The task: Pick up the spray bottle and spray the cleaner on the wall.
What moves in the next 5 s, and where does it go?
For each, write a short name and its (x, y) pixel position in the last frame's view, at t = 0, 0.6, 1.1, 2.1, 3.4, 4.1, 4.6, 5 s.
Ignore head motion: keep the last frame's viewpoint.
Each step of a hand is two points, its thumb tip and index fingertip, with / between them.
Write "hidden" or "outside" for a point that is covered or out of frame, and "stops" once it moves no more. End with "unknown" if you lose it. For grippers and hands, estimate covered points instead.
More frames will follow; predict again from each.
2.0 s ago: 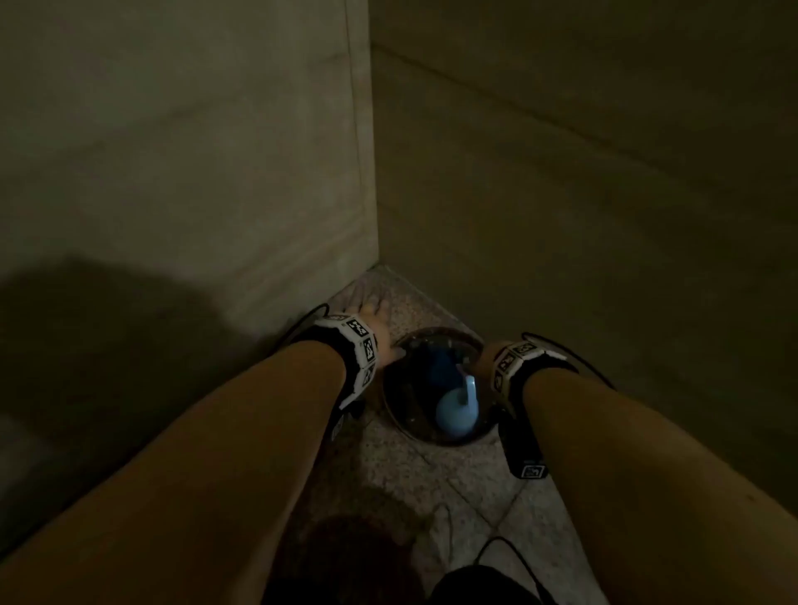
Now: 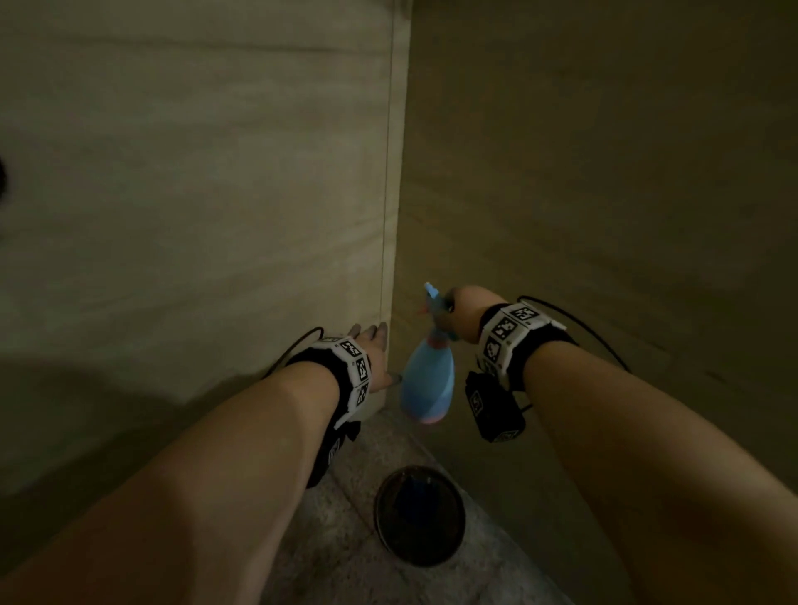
light blue spray bottle: (430, 365) (369, 197) outside hidden hidden outside outside outside
left hand: (397, 372)/(374, 317) (372, 246)/(340, 227) (57, 208)/outside unknown
right hand: (433, 315)/(447, 317) (351, 51)/(394, 105) outside unknown

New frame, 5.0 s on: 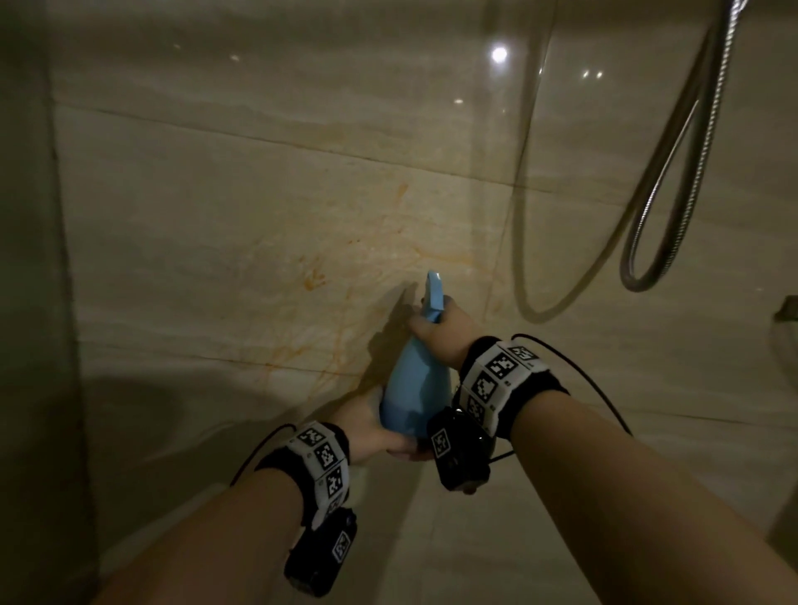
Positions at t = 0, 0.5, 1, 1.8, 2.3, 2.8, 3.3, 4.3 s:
light blue spray bottle: (418, 374) (279, 403) (249, 435) (271, 485) (339, 475) (347, 451) (340, 395) (370, 427)
left hand: (423, 448)/(403, 397) (288, 488)/(280, 433) (259, 516)/(255, 469) (265, 568)/(262, 513) (323, 553)/(323, 509) (340, 530)/(329, 475) (333, 475)/(327, 425) (352, 487)/(354, 448)
right hand: (410, 313)/(425, 301) (263, 343)/(289, 325) (224, 382)/(251, 368) (259, 424)/(275, 413) (332, 415)/(346, 416) (339, 395)/(352, 389) (329, 335)/(338, 330) (365, 370)/(377, 364)

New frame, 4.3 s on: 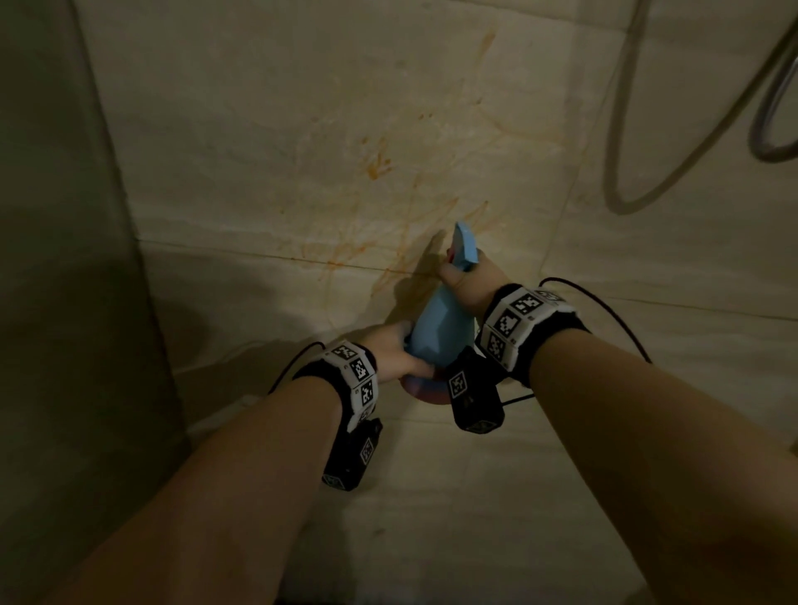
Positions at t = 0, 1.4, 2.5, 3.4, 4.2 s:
light blue spray bottle: (443, 322) (712, 438) (659, 592) outside outside
left hand: (429, 376)/(424, 343) (622, 442)/(582, 396) (608, 558)/(576, 515) outside/(493, 600) outside
right hand: (436, 266)/(448, 259) (697, 354)/(700, 345) (650, 528)/(660, 538) outside outside

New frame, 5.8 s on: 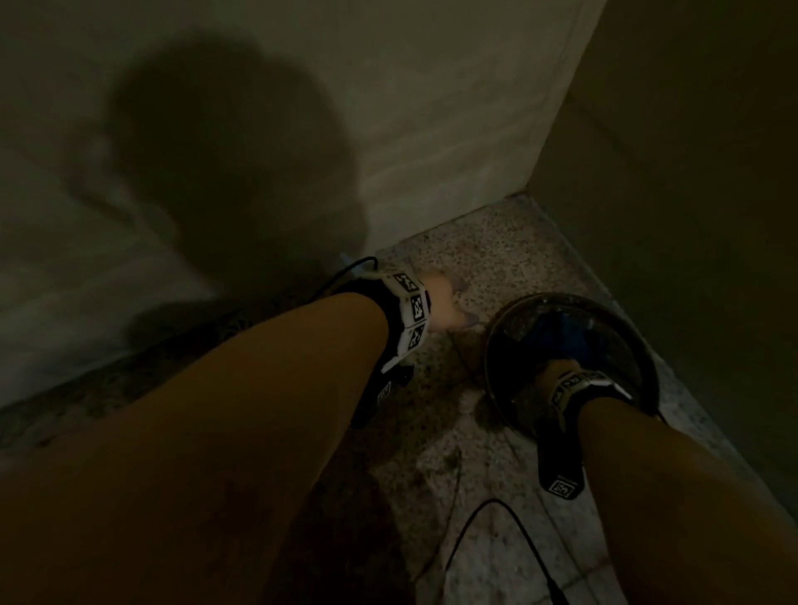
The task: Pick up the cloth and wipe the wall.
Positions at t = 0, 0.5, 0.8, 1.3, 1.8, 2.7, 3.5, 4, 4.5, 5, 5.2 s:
dark teal cloth: (557, 343) (554, 345) (544, 351) (566, 292) hidden hidden hidden hidden hidden hidden hidden
left hand: (480, 315)/(461, 282) (479, 323)/(460, 292) (487, 304)/(467, 270) (490, 218)/(471, 168) unknown
right hand: (543, 377)/(548, 368) (537, 391)/(548, 380) (558, 353)/(571, 329) (597, 208)/(596, 231) unknown

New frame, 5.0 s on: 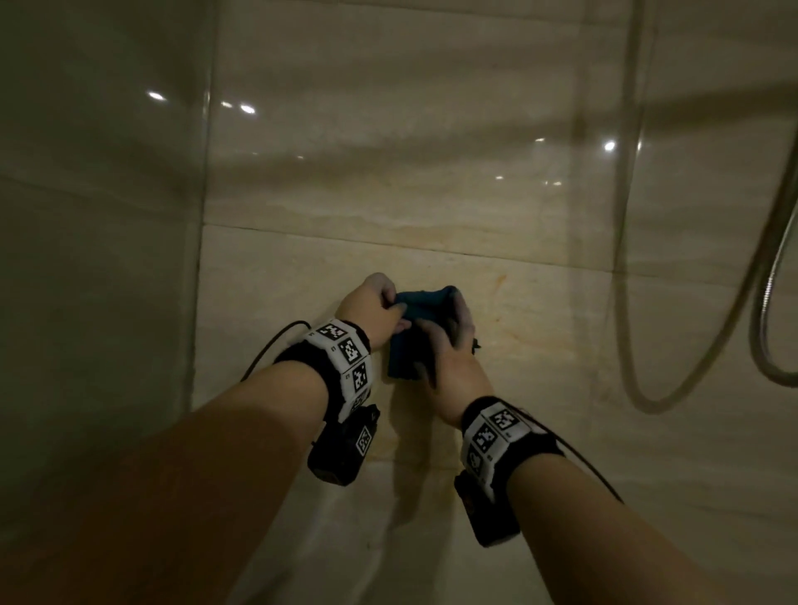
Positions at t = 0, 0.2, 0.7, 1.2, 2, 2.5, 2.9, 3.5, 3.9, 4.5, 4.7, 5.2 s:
dark teal cloth: (426, 329) (426, 325) (417, 305) (404, 251) (380, 262) (358, 270) (366, 316) (400, 306) (436, 252) (454, 308) (468, 284) (495, 332)
left hand: (404, 302)/(398, 300) (384, 292)/(378, 285) (351, 329)/(332, 234) (348, 329)/(319, 230) (317, 334)/(277, 238) (306, 345)/(276, 242) (306, 346)/(275, 241) (333, 331)/(302, 233) (362, 324)/(343, 223) (404, 326)/(391, 220) stops
right hand: (419, 360)/(417, 315) (413, 354)/(399, 311) (396, 331)/(390, 288) (375, 273)/(378, 230) (352, 290)/(351, 241) (333, 296)/(329, 254) (339, 337)/(344, 295) (369, 326)/(380, 281) (410, 271)/(415, 228) (425, 328)/(438, 286) (440, 305)/(448, 261) (461, 346)/(482, 307)

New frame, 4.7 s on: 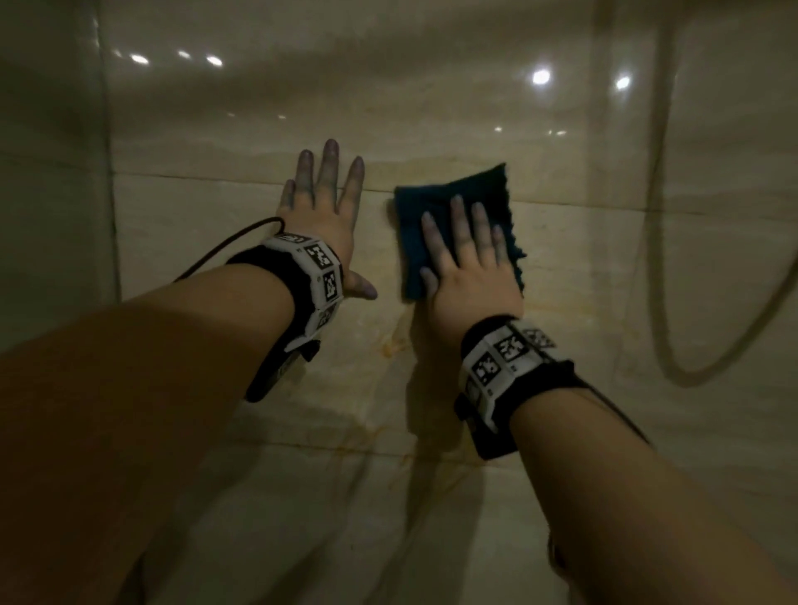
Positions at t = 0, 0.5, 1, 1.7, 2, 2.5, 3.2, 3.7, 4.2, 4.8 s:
dark teal cloth: (456, 234) (493, 296) (505, 233) (570, 246) (588, 281) (621, 272) (597, 305) (561, 342) (535, 292) (462, 290)
left hand: (378, 294)/(354, 156) (378, 296)/(354, 159) (392, 284)/(354, 156) (468, 265)/(457, 166) (468, 266)/(456, 167) (468, 265)/(456, 173) (469, 266)/(457, 173) (396, 258)/(368, 180) (373, 275)/(361, 196) (355, 280)/(341, 201)
right hand: (422, 264)/(430, 206) (450, 315)/(475, 264) (459, 253)/(481, 200) (525, 270)/(548, 215) (537, 299)/(577, 251) (571, 294)/(601, 246) (545, 321)/(584, 276) (516, 357)/(543, 313) (483, 312)/(512, 261) (417, 310)/(434, 259)

